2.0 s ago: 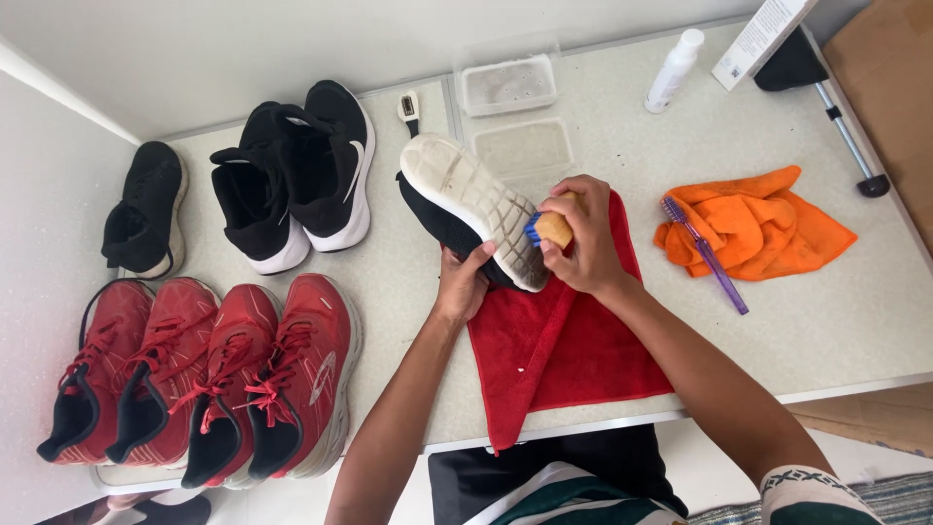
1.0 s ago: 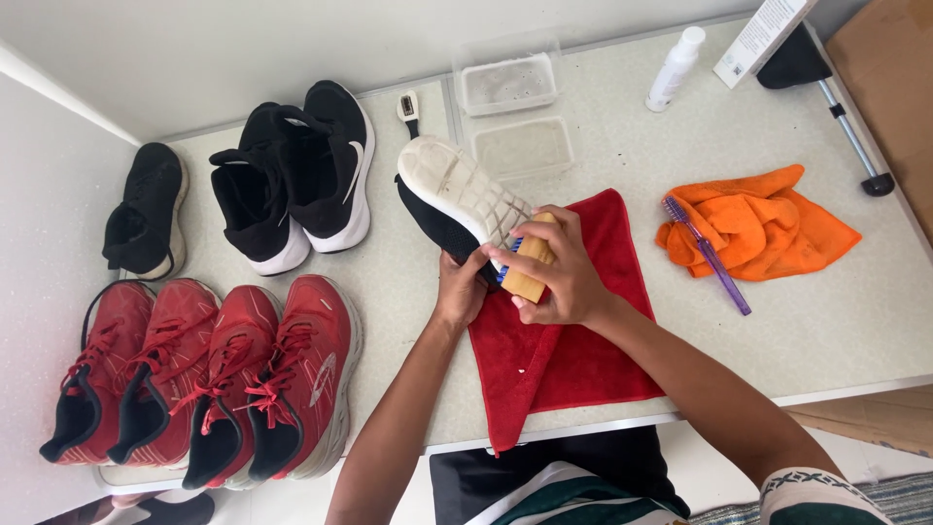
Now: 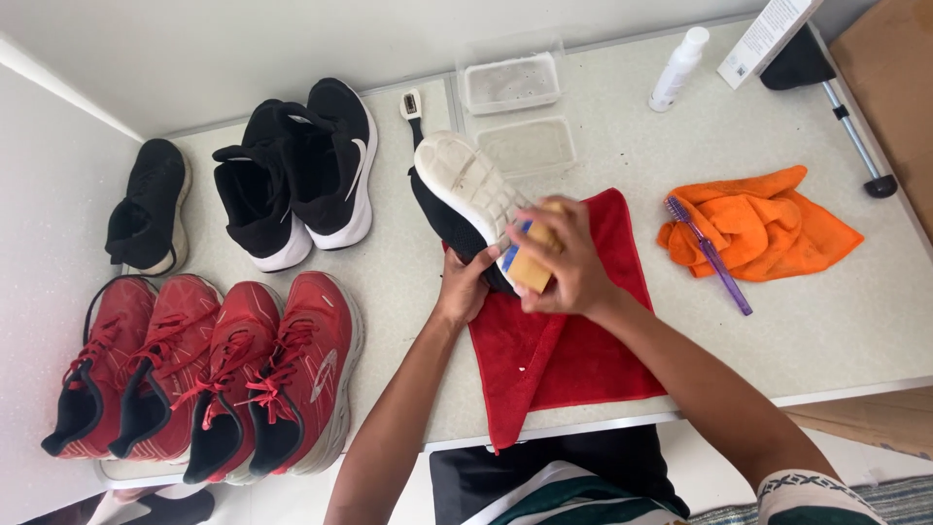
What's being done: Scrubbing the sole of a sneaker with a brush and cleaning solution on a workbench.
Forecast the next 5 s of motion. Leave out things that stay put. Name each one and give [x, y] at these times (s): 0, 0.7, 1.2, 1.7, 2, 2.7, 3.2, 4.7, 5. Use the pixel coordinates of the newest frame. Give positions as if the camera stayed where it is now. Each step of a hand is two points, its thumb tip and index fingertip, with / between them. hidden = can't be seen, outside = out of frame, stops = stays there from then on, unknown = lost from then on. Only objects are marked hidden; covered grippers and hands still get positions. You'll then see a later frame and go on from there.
black sneaker with white sole: [474, 210] [485, 217] [496, 224] [504, 237] [504, 237] [500, 246] stops
wooden brush with blue bristles: [532, 251] [559, 223] [591, 204] [571, 207] [569, 213] [560, 225] [559, 227] [574, 223] [533, 294]
left hand: [503, 245]/[491, 217] [505, 245]/[494, 219] [499, 248]/[499, 223] [475, 235]/[504, 235] [474, 243]/[503, 241] [469, 238]/[505, 238] [470, 237]/[504, 239] stops
right hand: [518, 287]/[505, 230] [548, 237]/[556, 171] [604, 211]/[583, 173] [547, 245]/[594, 166] [538, 260]/[590, 170] [537, 270]/[546, 209] [537, 268]/[541, 213] [549, 260]/[556, 211] [519, 340]/[507, 306]

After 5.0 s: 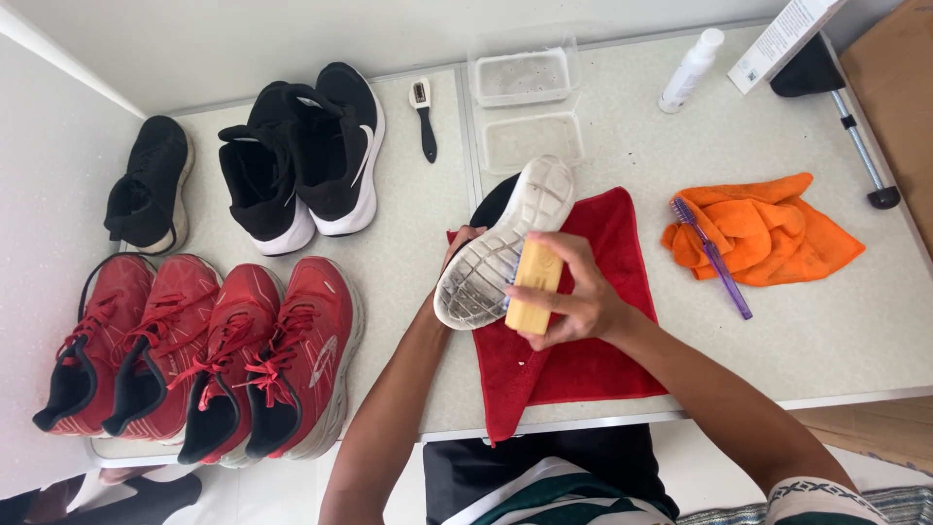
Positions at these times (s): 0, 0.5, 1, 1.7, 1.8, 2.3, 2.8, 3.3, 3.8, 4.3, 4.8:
wooden brush with blue bristles: [534, 286] [534, 287] [542, 281] [574, 217] [560, 233] [546, 261] [540, 268] [535, 270] [540, 260] [545, 259] [548, 255]
left hand: [478, 227]/[499, 232] [479, 231]/[496, 236] [480, 230]/[493, 235] [486, 238]/[493, 241] [494, 233]/[489, 232] [491, 238]/[495, 240] [499, 239]/[505, 246] [483, 240]/[493, 246] stops
right hand: [518, 332]/[508, 296] [516, 328]/[507, 294] [526, 320]/[518, 289] [545, 245]/[558, 199] [533, 268]/[542, 223] [521, 303]/[522, 264] [515, 309]/[513, 271] [512, 313]/[509, 276] [517, 305]/[514, 265] [520, 301]/[520, 262] [522, 293]/[522, 254]

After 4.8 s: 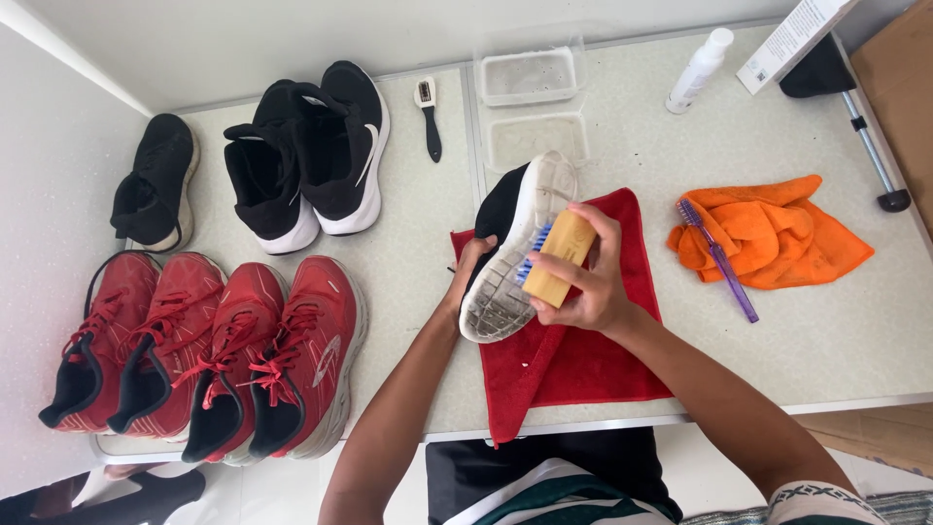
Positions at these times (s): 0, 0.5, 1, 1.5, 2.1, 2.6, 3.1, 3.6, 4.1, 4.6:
wooden brush with blue bristles: [557, 258] [550, 265] [550, 255] [538, 273] [571, 229] [566, 240] [550, 266] [537, 292] [529, 298] [542, 277]
left hand: [490, 242]/[496, 246] [509, 238]/[515, 243] [490, 232]/[499, 235] [498, 238]/[507, 245] [490, 238]/[504, 248] [499, 234]/[502, 238] [502, 236]/[511, 247] [509, 239]/[515, 254] [496, 238]/[501, 251] [498, 233]/[505, 250]
right hand: [530, 296]/[530, 257] [526, 306]/[522, 266] [524, 300]/[526, 247] [511, 318]/[521, 259] [548, 255]/[566, 194] [542, 267]/[555, 209] [522, 306]/[527, 261] [513, 331]/[511, 300] [508, 338]/[500, 310] [519, 318]/[513, 284]

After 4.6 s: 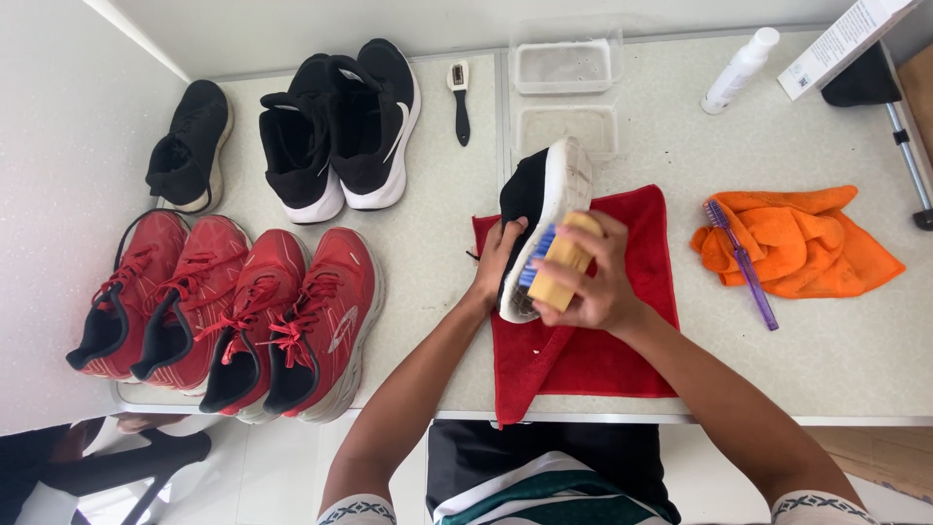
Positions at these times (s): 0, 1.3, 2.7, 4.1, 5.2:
wooden brush with blue bristles: [563, 261] [533, 309] [541, 301] [536, 307] [556, 277]
right hand: [536, 300]/[534, 266] [517, 357]/[501, 330] [530, 354]/[510, 324] [511, 350]/[500, 325] [525, 324]/[523, 290]

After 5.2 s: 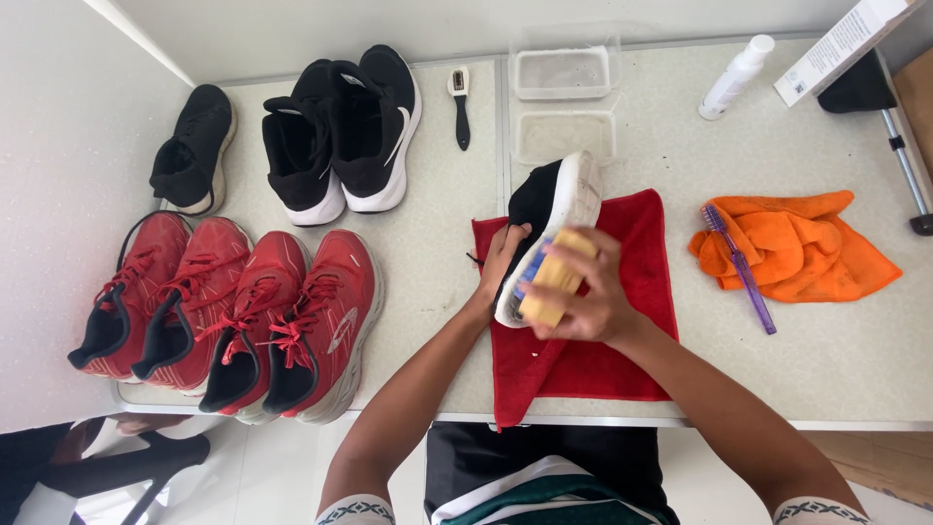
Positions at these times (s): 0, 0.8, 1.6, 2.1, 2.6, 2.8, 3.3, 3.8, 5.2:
black sneaker with white sole: [548, 235] [525, 223] [525, 225] [503, 217] [516, 221] stops
wooden brush with blue bristles: [554, 279] [563, 267] [562, 267] [540, 282] [549, 271] [537, 287] [546, 271] [542, 284] [538, 287]
left hand: [520, 221]/[533, 238] [483, 225]/[496, 219] [496, 224]/[505, 217] [468, 214]/[477, 207] [480, 216]/[498, 213] [480, 220]/[496, 224] [482, 215]/[496, 214] [486, 221]/[500, 222] [474, 217]/[487, 213]
right hand: [523, 325]/[521, 291] [535, 308]/[534, 267] [532, 310]/[554, 239] [518, 325]/[528, 258] [526, 317]/[537, 251] [518, 336]/[520, 274] [524, 321]/[535, 251] [524, 335]/[526, 269] [522, 341]/[520, 276]

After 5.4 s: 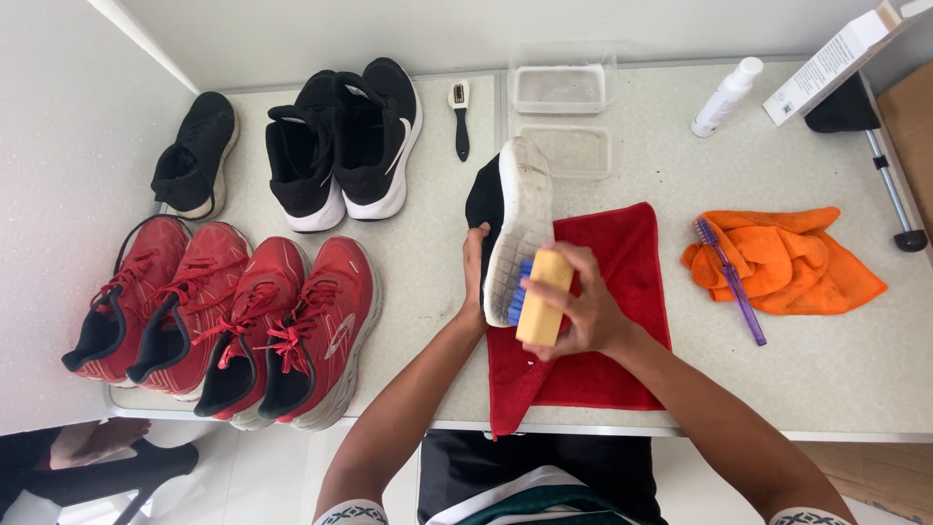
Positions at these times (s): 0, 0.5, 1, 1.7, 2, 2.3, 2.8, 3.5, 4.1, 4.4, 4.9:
wooden brush with blue bristles: [541, 298] [556, 268] [539, 302] [559, 261] [555, 260] [544, 285] [545, 284] [556, 264] [620, 153] [572, 67] [556, 72]
left hand: [477, 220]/[489, 217] [465, 228]/[476, 225] [468, 225]/[479, 222] [466, 230]/[475, 228] [467, 231]/[477, 226] [464, 230]/[476, 227] [460, 232]/[470, 229] [463, 222]/[473, 221] [469, 223]/[476, 220] [462, 232]/[471, 226] [463, 232]/[472, 227]
right hand: [521, 350]/[522, 284] [530, 312]/[543, 247] [526, 357]/[522, 289] [534, 301]/[547, 238] [527, 312]/[537, 248] [522, 335]/[528, 267] [527, 336]/[531, 268] [531, 308]/[544, 244] [599, 163]/[632, 123] [545, 68]/[586, 56] [554, 79]/[570, 59]

